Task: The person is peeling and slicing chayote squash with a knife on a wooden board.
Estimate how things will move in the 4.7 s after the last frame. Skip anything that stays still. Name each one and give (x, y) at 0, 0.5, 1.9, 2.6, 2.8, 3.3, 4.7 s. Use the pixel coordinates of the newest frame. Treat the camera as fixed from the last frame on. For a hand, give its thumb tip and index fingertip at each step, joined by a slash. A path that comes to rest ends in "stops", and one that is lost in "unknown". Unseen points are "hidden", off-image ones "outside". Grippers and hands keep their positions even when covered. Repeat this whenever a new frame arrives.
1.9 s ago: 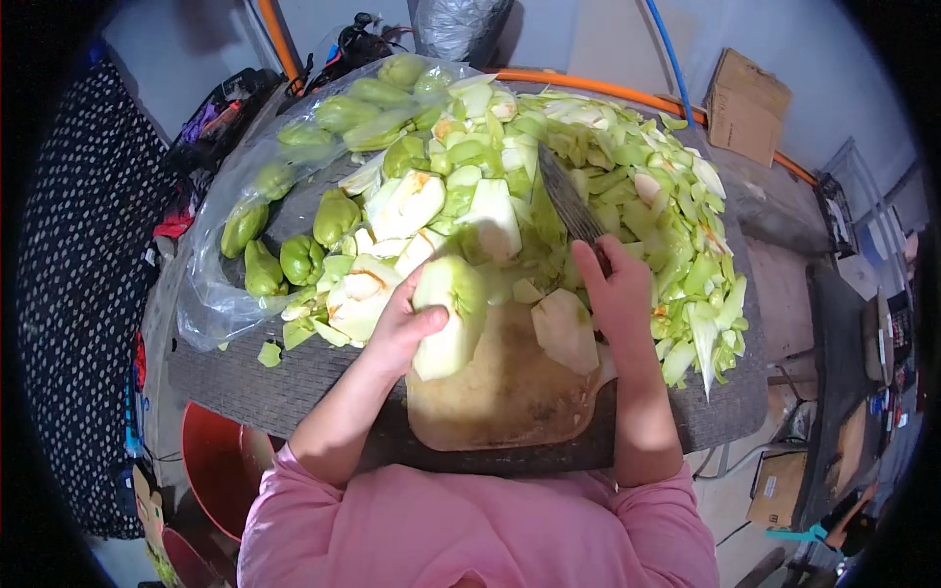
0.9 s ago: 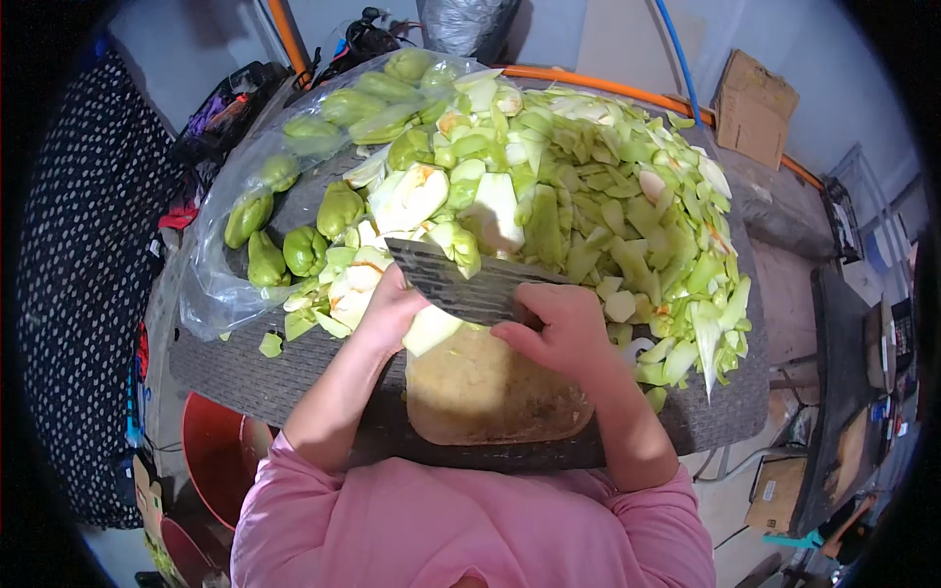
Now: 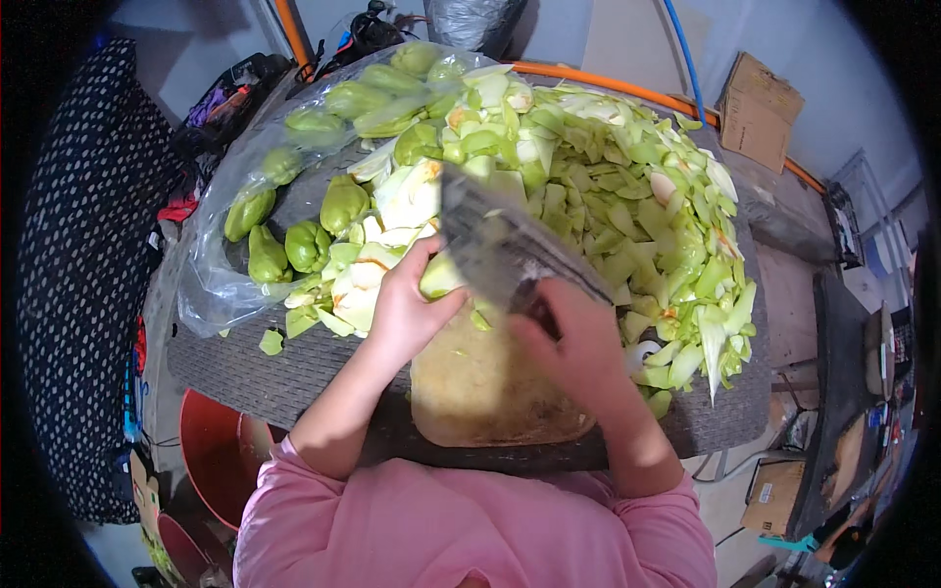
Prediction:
cleaver with wooden handle: (515, 253) (546, 216) (532, 224) (475, 323) (468, 335) (607, 203) (554, 259)
peeled chayote: (444, 273) (426, 259) (378, 260) (438, 257) (445, 272) (435, 269) (448, 294)
left hand: (469, 291)/(452, 242) (450, 277)/(419, 233) (374, 242)/(407, 243) (424, 256)/(467, 243) (429, 259)/(462, 246) (421, 292)/(437, 232) (429, 320)/(411, 263)
right hand: (513, 322)/(538, 313) (547, 271)/(570, 284) (545, 283)/(556, 302) (491, 388)/(530, 355) (486, 394)/(524, 360) (604, 244)/(619, 266) (593, 251)/(565, 275)

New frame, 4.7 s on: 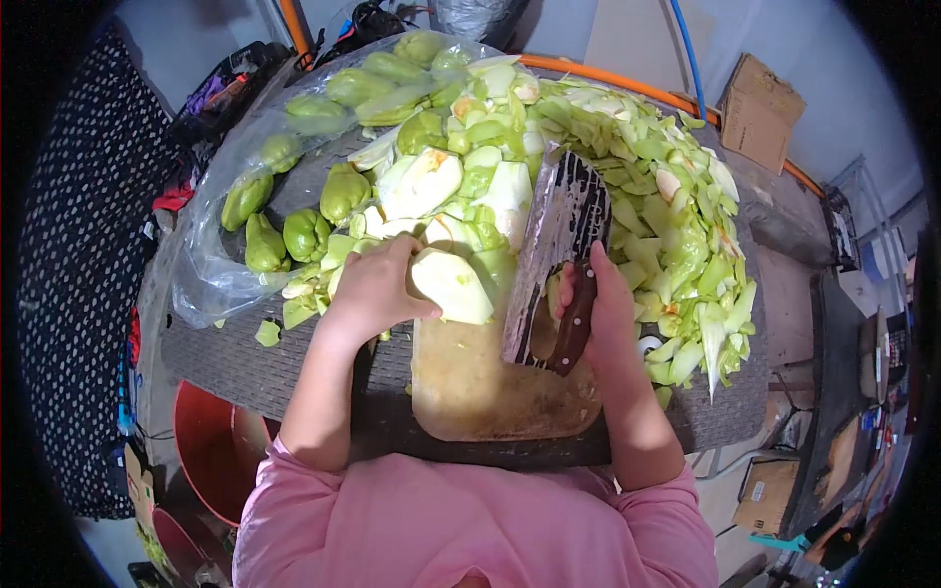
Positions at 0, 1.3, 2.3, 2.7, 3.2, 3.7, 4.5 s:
cleaver with wooden handle: (559, 253) (514, 282) (512, 293) (508, 292) (492, 327) (483, 321) (596, 220)
peeled chayote: (450, 285) (428, 267) (443, 293) (443, 291) (389, 277) (417, 268) (384, 256)
left hand: (431, 312)/(413, 254) (439, 268)/(437, 235) (461, 293)/(460, 268) (458, 275)/(451, 258) (406, 276)/(407, 255) (426, 244)/(430, 229) (366, 254)/(375, 225)
right hand: (598, 246)/(569, 269) (544, 284)/(538, 309) (537, 285)/(530, 318) (526, 289)/(520, 325) (515, 320)/(531, 364) (498, 317)/(505, 358) (597, 274)/(596, 232)

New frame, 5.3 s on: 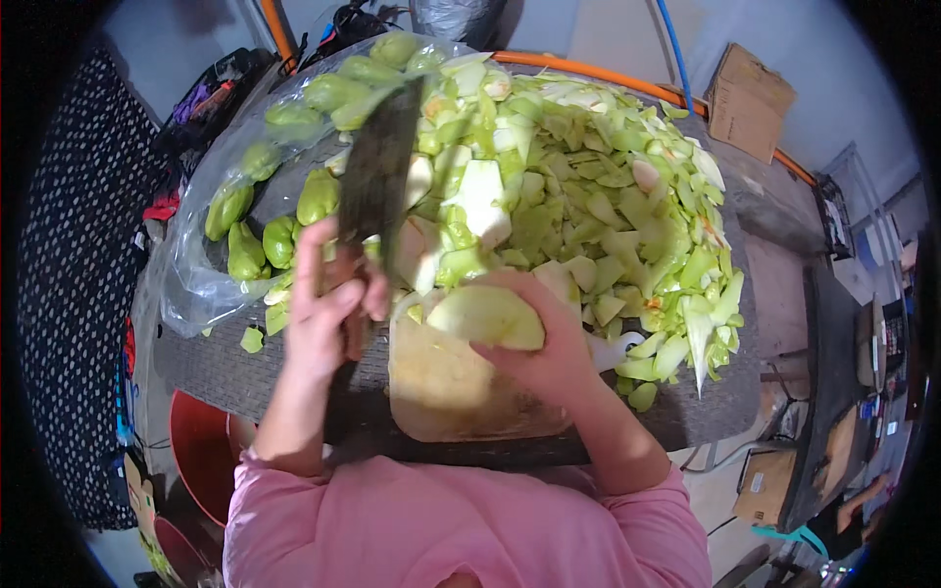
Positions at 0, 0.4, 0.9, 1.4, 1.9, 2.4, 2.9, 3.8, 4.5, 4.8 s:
cleaver with wooden handle: (375, 191) (380, 338) (378, 333) (385, 342) (387, 338) (363, 345) (380, 359) (465, 331) (472, 363) (477, 351)
peeled chayote: (485, 318) (502, 299) (495, 317) (492, 320) (494, 327) (483, 338) (489, 330) (546, 279) (537, 268) (549, 262)
left hand: (356, 286)/(346, 220) (300, 330)/(296, 317) (286, 330)/(275, 311) (286, 339)/(270, 325) (312, 326)/(303, 306) (338, 306)/(319, 298) (373, 322)/(358, 307) (448, 303)/(431, 288) (449, 326)/(455, 309) (468, 329)/(466, 324)
right hand: (476, 350)/(481, 286) (484, 332)/(500, 265) (483, 350)/(487, 284) (480, 360)/(482, 288) (479, 362)/(485, 295) (474, 365)/(484, 300) (480, 355)/(476, 293) (557, 250)/(545, 240) (593, 237)/(553, 216) (562, 245)/(561, 215)

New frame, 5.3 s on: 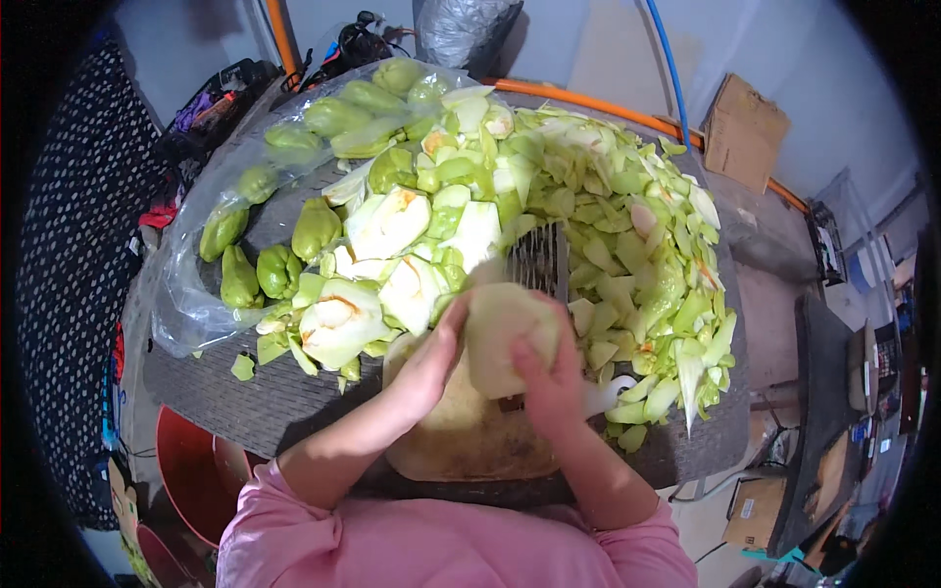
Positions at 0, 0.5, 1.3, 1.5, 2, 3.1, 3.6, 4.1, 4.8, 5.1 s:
cleaver with wooden handle: (540, 279) (540, 279) (540, 279) (540, 279) (540, 279) (540, 279) (540, 279) (540, 279) (543, 276) (547, 258)
peeled chayote: (510, 338) (462, 365) (484, 369) (465, 392) (494, 337) hidden hidden hidden hidden hidden
peeled chayote piece: hidden (438, 263) (190, 409) hidden hidden hidden hidden hidden hidden hidden
clear plastic bag of chayotes: (284, 176) (284, 176) (284, 176) (284, 176) (284, 176) (284, 176) (285, 183) (368, 140) (340, 165) (323, 170)
left hand: (462, 333)/(473, 292) (446, 297)/(440, 272) (170, 397)/(179, 394) (344, 321)/(348, 319) (486, 370)/(472, 310) (192, 283)/(194, 278) (420, 109)/(434, 86) (364, 57)/(357, 59) (336, 162)/(320, 149) (359, 201)/(345, 159)
right hand: (523, 335)/(534, 295) (470, 382)/(475, 304) (495, 322)/(467, 326) (459, 352)/(460, 338) (542, 320)/(511, 292) (500, 373)/(516, 341) (490, 376)/(504, 336) (490, 373)/(500, 336) (522, 354)/(516, 319) (510, 381)/(502, 341)

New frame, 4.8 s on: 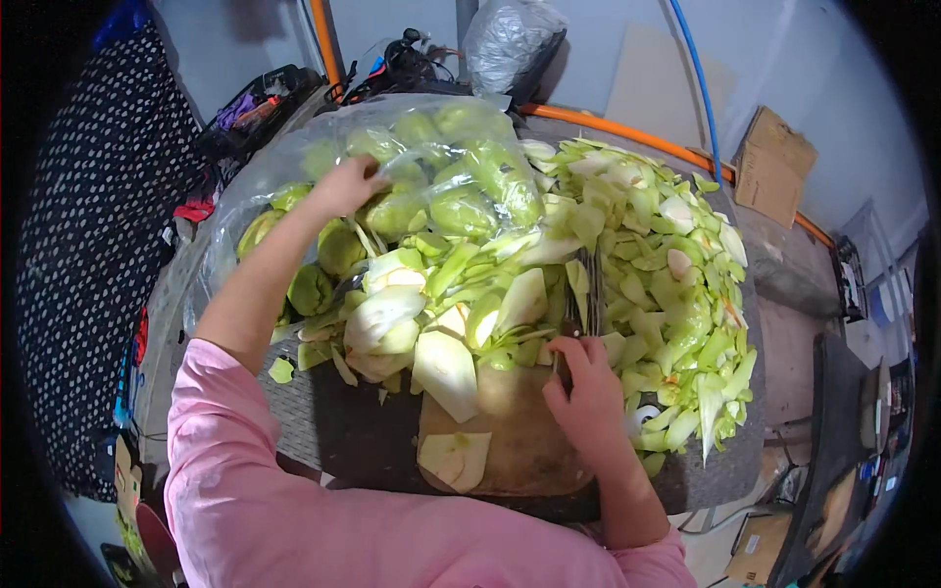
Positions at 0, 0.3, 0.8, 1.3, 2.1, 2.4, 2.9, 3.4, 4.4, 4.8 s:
cleaver with wooden handle: (582, 309) (590, 293) (509, 325) (532, 345) (617, 316) (662, 293) (688, 226) (482, 388) (519, 345) (464, 411)
large green chayote: hidden (412, 192) (331, 197) (318, 338) (525, 429) (526, 417) (508, 351) (458, 319) (446, 359) (457, 328)
clear plastic bag of chayotes: (390, 184) (375, 188) (364, 197) stops
left hand: (389, 182)/(372, 167) (409, 222)/(397, 180) (306, 184)/(317, 189) (269, 339)/(316, 330) (532, 453)/(550, 385) (516, 445)/(532, 374) (514, 396)/(494, 307) (425, 351)/(448, 323) (388, 345)/(448, 327) (418, 354)/(463, 343)
right hand: (558, 380)/(556, 348) (547, 404)/(544, 368) (461, 451)/(479, 375) (492, 453)/(512, 395) (606, 394)/(610, 371) (641, 378)/(649, 362) (652, 303)/(672, 287) (482, 453)/(527, 406) (505, 411)/(564, 394) (457, 469)/(516, 430)

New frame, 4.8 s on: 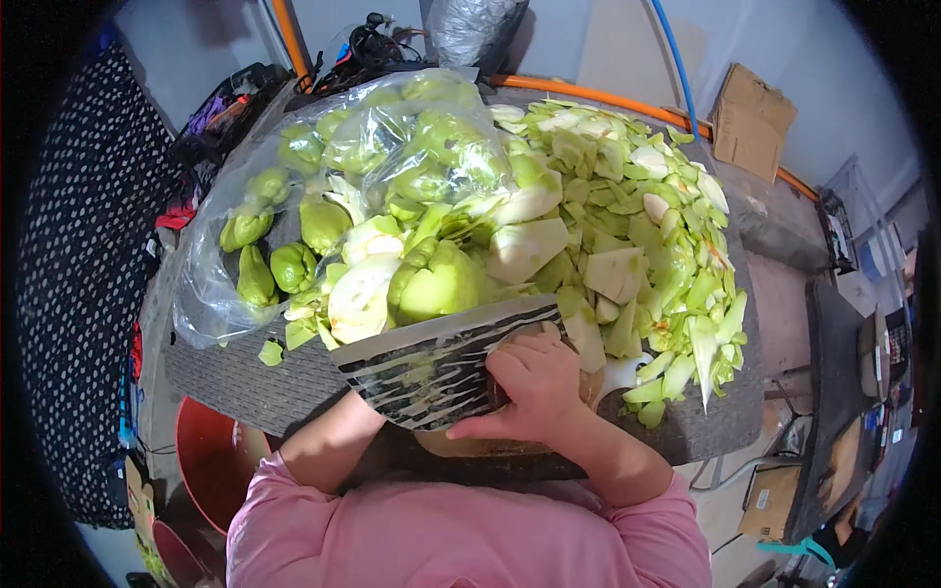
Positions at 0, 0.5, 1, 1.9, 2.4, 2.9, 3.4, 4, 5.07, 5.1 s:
cleaver with wooden handle: (448, 367) (511, 279) (455, 347) (470, 322) (433, 371) (473, 323) (434, 375) (467, 325) (505, 275) (532, 263)
large green chayote: (437, 288) (424, 313) (435, 287) (422, 291) (434, 292) (413, 299) (426, 291) (418, 290) (431, 326) (433, 323)
left hand: (400, 316)/(445, 305) (379, 335)/(437, 292) (382, 312)/(428, 296) (358, 289)/(422, 278) (371, 298)/(433, 281) (352, 296)/(416, 279) (364, 298)/(421, 278) (359, 291)/(420, 275) (366, 299)/(437, 287) (367, 301)/(440, 289)
right hand: (447, 427)/(503, 381) (489, 333)/(540, 322) (455, 409)/(514, 373) (473, 382)/(527, 355) (437, 431)/(488, 389) (476, 390)/(537, 367) (433, 441)/(489, 396) (471, 384)/(523, 356) (493, 338)/(538, 327) (505, 322)/(548, 317)

